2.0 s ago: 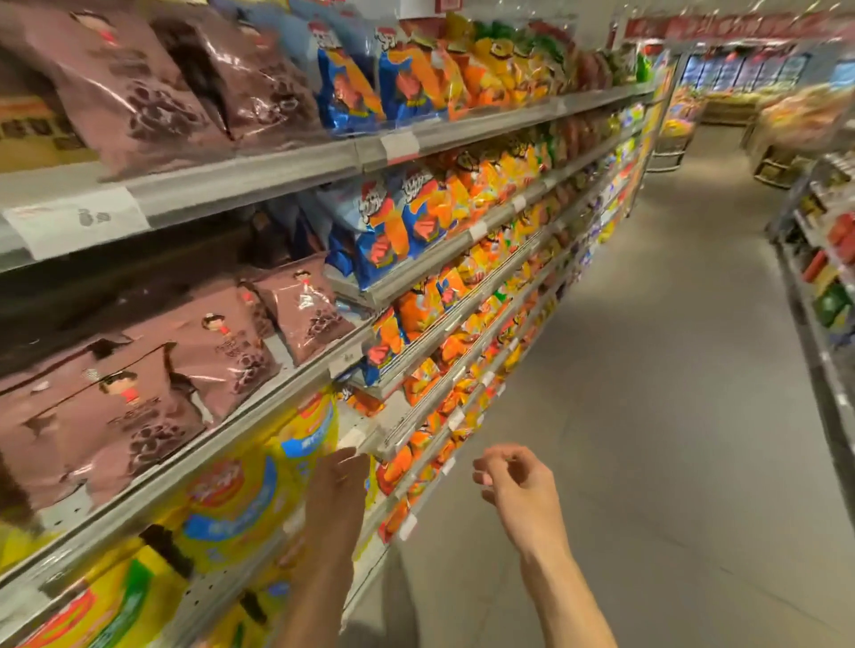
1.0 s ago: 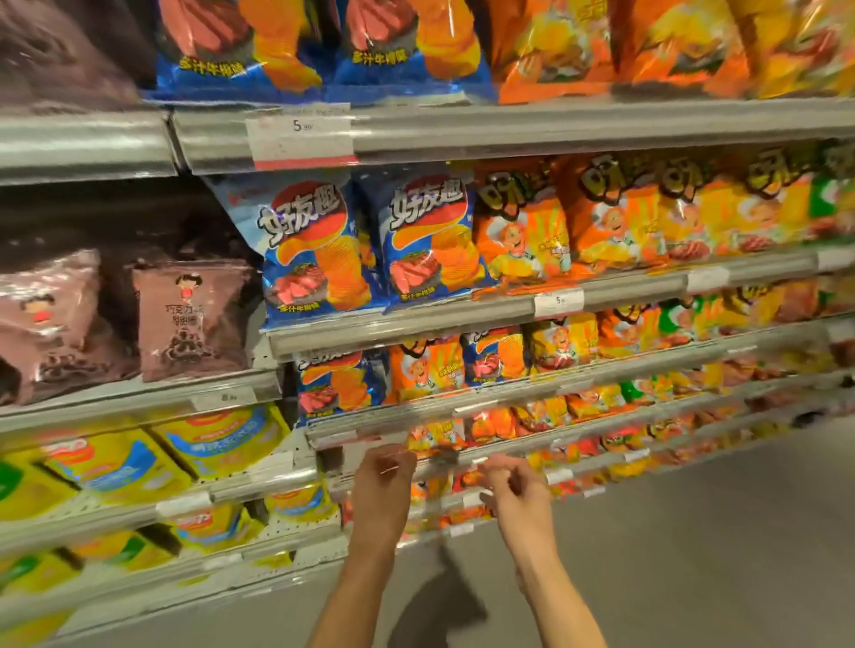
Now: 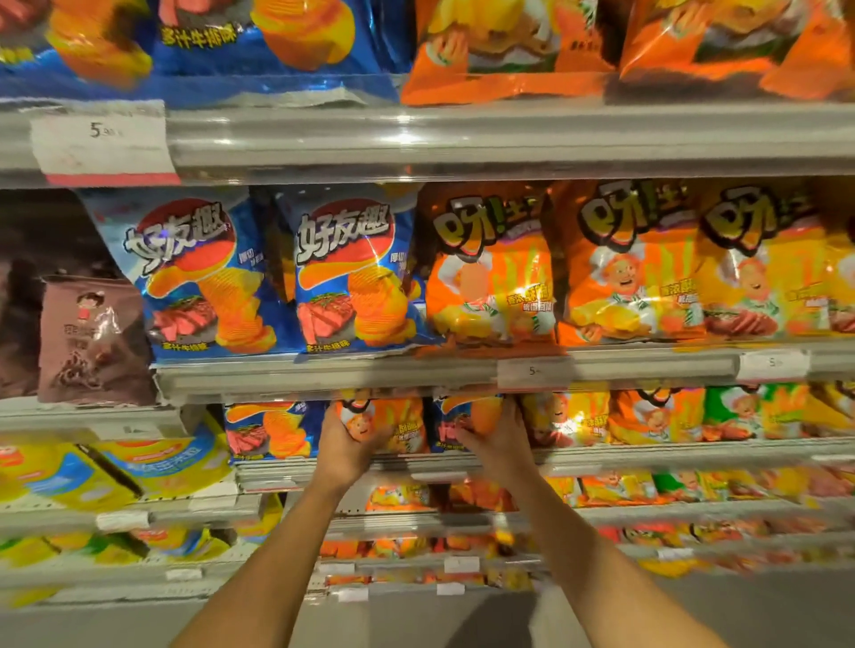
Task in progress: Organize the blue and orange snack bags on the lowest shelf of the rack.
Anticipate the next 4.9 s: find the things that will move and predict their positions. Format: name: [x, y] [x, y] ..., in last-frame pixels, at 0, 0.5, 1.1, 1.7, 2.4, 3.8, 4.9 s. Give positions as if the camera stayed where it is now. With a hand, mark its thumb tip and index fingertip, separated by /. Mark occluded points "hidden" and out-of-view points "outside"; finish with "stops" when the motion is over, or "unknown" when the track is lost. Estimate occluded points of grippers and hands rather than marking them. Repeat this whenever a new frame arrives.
blue steak chip bag: [465, 421] [460, 418] [463, 425] [565, 485] [446, 476] [364, 422] [364, 427]
orange potato stick bag: [383, 422] [380, 421] [365, 424] [469, 419] hidden [470, 424] [470, 424]
left hand: [394, 425]/[375, 402] [391, 423]/[359, 397] [373, 417]/[334, 399] [477, 419]/[449, 405] [378, 482]/[365, 450] [354, 488]/[326, 441] [588, 415]/[530, 398]
right hand: [451, 431]/[497, 394] [447, 414]/[491, 398] [465, 414]/[489, 397] [562, 515]/[575, 487] [448, 502]/[460, 474] [363, 437]/[404, 412] [660, 414]/[683, 390]

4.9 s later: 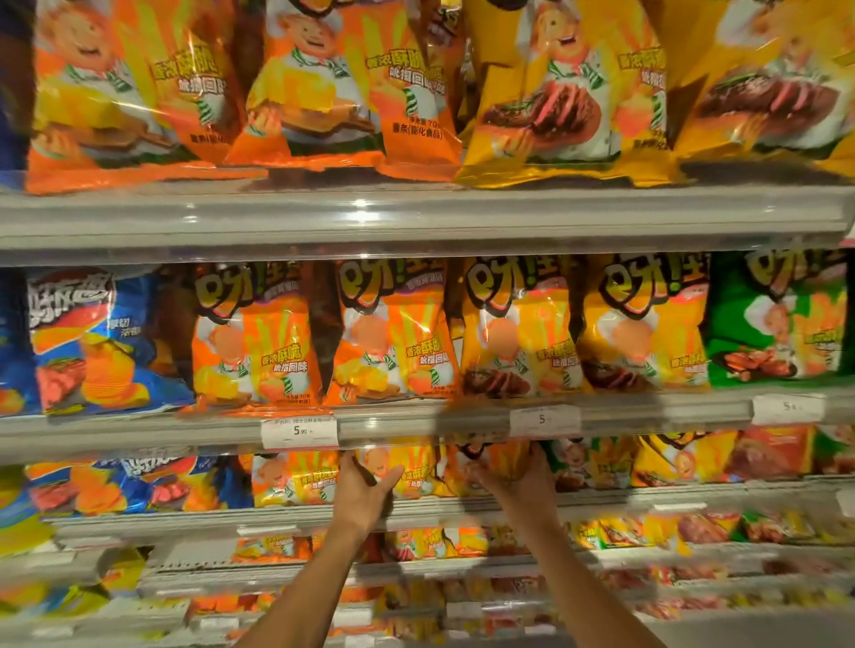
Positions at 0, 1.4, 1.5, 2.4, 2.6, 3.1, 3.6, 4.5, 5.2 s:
yellow potato stick bag: [398, 468] [461, 462] [481, 463] [500, 466] stops
orange potato stick bag: [486, 464] [599, 496] [616, 502] [478, 530] [418, 511] [388, 470] [384, 472] [394, 472] [394, 472]
left hand: [402, 468]/[360, 448] [473, 463]/[437, 459] [493, 466]/[458, 463] [417, 504]/[412, 485] [346, 551]/[345, 492] [334, 565]/[323, 488] [329, 569]/[323, 488] [513, 514]/[505, 505] [605, 467]/[541, 441]
right hand: [471, 466]/[516, 438] [578, 516]/[604, 492] [595, 526]/[624, 500] [471, 567]/[498, 513] [402, 538]/[436, 482] [386, 466]/[408, 441] [378, 466]/[415, 442] [605, 504]/[606, 499] [678, 462]/[694, 434]

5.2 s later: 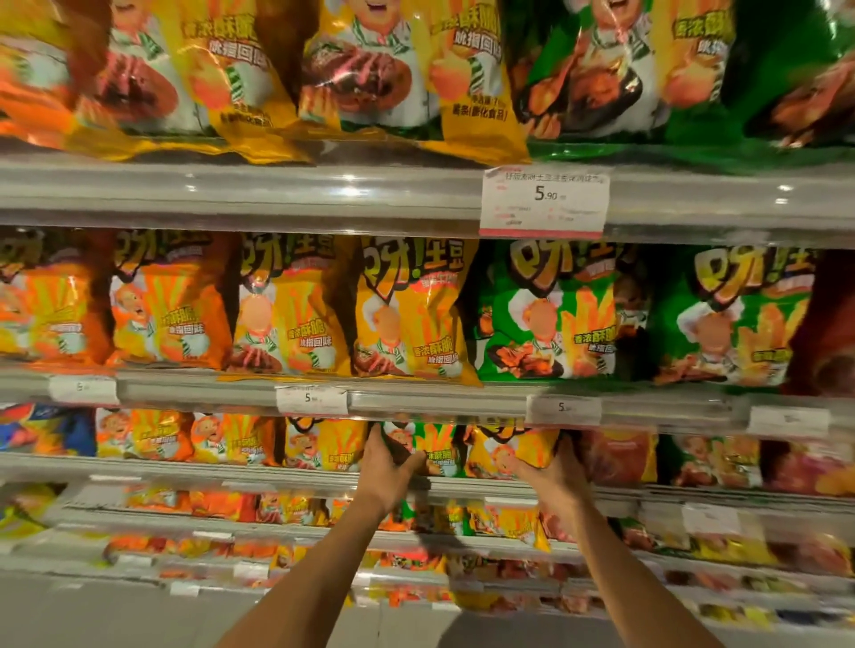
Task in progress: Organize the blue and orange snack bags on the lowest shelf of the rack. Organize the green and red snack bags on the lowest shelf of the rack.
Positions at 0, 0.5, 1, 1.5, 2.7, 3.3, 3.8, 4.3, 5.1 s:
green potato stick bag: [423, 448] [420, 446] [418, 445] [424, 445] hidden [514, 454] stops
yellow potato stick bag: [510, 452] [508, 454] [505, 451] [519, 453] [485, 496] [414, 443] [402, 445] [396, 450] [396, 450]
left hand: [423, 452]/[377, 422] [418, 467]/[398, 436] [421, 453]/[401, 433] [423, 448]/[406, 429] [418, 478]/[420, 457] [355, 503]/[363, 459] [362, 526]/[358, 497] [453, 533]/[446, 507] [620, 464]/[595, 451]
right hand: [497, 456]/[543, 430] [490, 463]/[525, 423] [495, 445]/[532, 418] [524, 436]/[560, 429] [484, 525]/[494, 495] [437, 422]/[450, 403] [382, 446]/[400, 435] [490, 473]/[489, 461] [706, 456]/[749, 431]

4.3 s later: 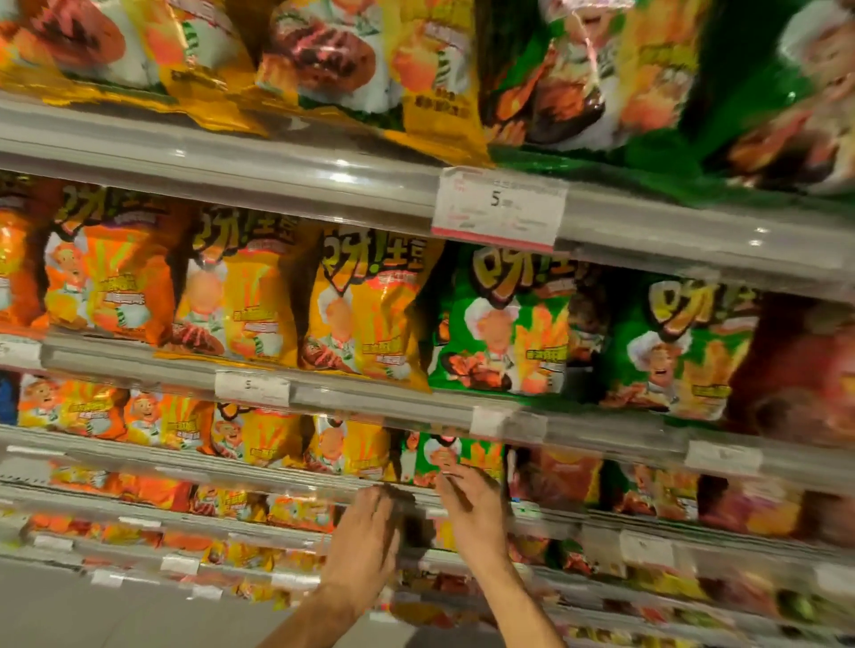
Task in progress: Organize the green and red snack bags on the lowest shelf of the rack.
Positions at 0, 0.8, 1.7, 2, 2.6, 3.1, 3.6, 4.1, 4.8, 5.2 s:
red Lay's chip bag: [557, 476] [570, 480] [560, 481] [562, 477] [658, 491] stops
green potato stick bag: [655, 492] [650, 498] [631, 497] [646, 493] [809, 552] [779, 568] [663, 535] [572, 479] [542, 474] [548, 479]
left hand: [393, 543]/[390, 516] [569, 488]/[547, 472] [570, 484]/[542, 468] [566, 480]/[541, 471] [662, 496]/[630, 474] [665, 501]/[636, 482] [567, 554]/[556, 518] [515, 551]/[499, 532] [518, 596]/[499, 548] [535, 550]/[506, 491]
right hand: [438, 485]/[439, 473] [653, 487]/[697, 467] [625, 489]/[647, 472] [641, 475]/[657, 470] [789, 559]/[807, 574] [790, 614]/[766, 571] [655, 565]/[662, 521] [562, 467]/[582, 474] [529, 463]/[568, 459] [574, 501]/[594, 481]

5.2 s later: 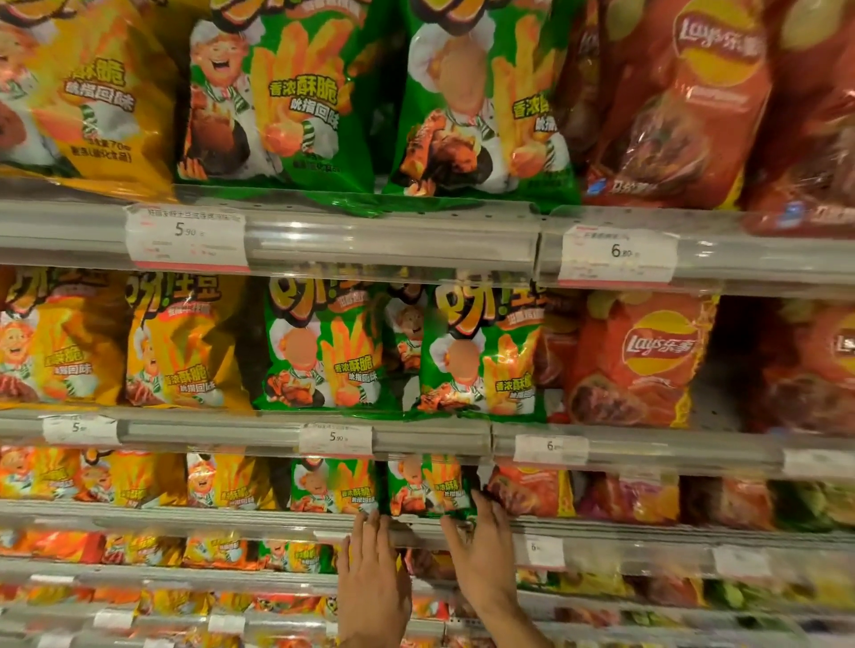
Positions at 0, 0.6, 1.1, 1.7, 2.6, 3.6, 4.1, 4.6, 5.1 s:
pink Lay's tomato chip bag: [633, 497] [633, 497] [633, 497] [648, 499] [646, 493] [760, 502] [748, 495] [765, 504] [765, 504]
red Lay's chip bag: [731, 502] [731, 502] [731, 502] [727, 507] [735, 501] outside [849, 539] [690, 513] [617, 493]
left hand: [410, 563]/[382, 506] [591, 545]/[561, 519] [637, 517]/[599, 491] [662, 496]/[627, 471] [651, 491]/[604, 466] [755, 501]/[706, 470] [733, 514]/[729, 499] [608, 590]/[590, 544] [594, 570]/[562, 511]
right hand: [444, 508]/[475, 486] [700, 546]/[697, 533] [758, 515]/[771, 500] [713, 486]/[709, 494] [727, 482]/[749, 465] outside [849, 559]/outside [689, 514]/[713, 488] [611, 477]/[648, 464]

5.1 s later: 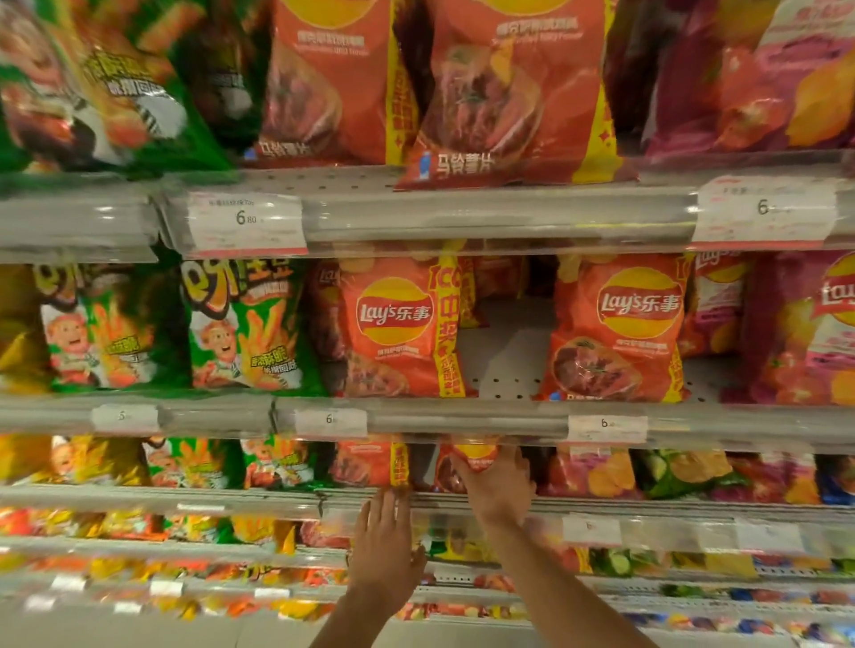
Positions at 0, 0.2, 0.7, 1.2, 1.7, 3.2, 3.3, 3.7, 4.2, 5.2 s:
green Lay's cucumber chip bag: [688, 472] [688, 472] [688, 472] [688, 472] [688, 472] [701, 474] [698, 472] [744, 473] [819, 477] [806, 477]
pink Lay's tomato chip bag: [778, 477] [778, 477] [778, 477] [778, 477] [778, 477] hidden [797, 487] outside outside [668, 473]
left hand: [425, 538]/[405, 483] [429, 541]/[407, 484] [443, 541]/[412, 488] [596, 542]/[569, 516] [702, 502]/[665, 480] [686, 466]/[657, 455] [677, 467]/[654, 460] [737, 470]/[690, 460] [797, 476]/[756, 463] [641, 552]/[610, 489]
right hand: [448, 448]/[502, 434] [436, 454]/[496, 433] [492, 489]/[514, 460] [744, 515]/[755, 506] [825, 490]/[832, 472] unknown

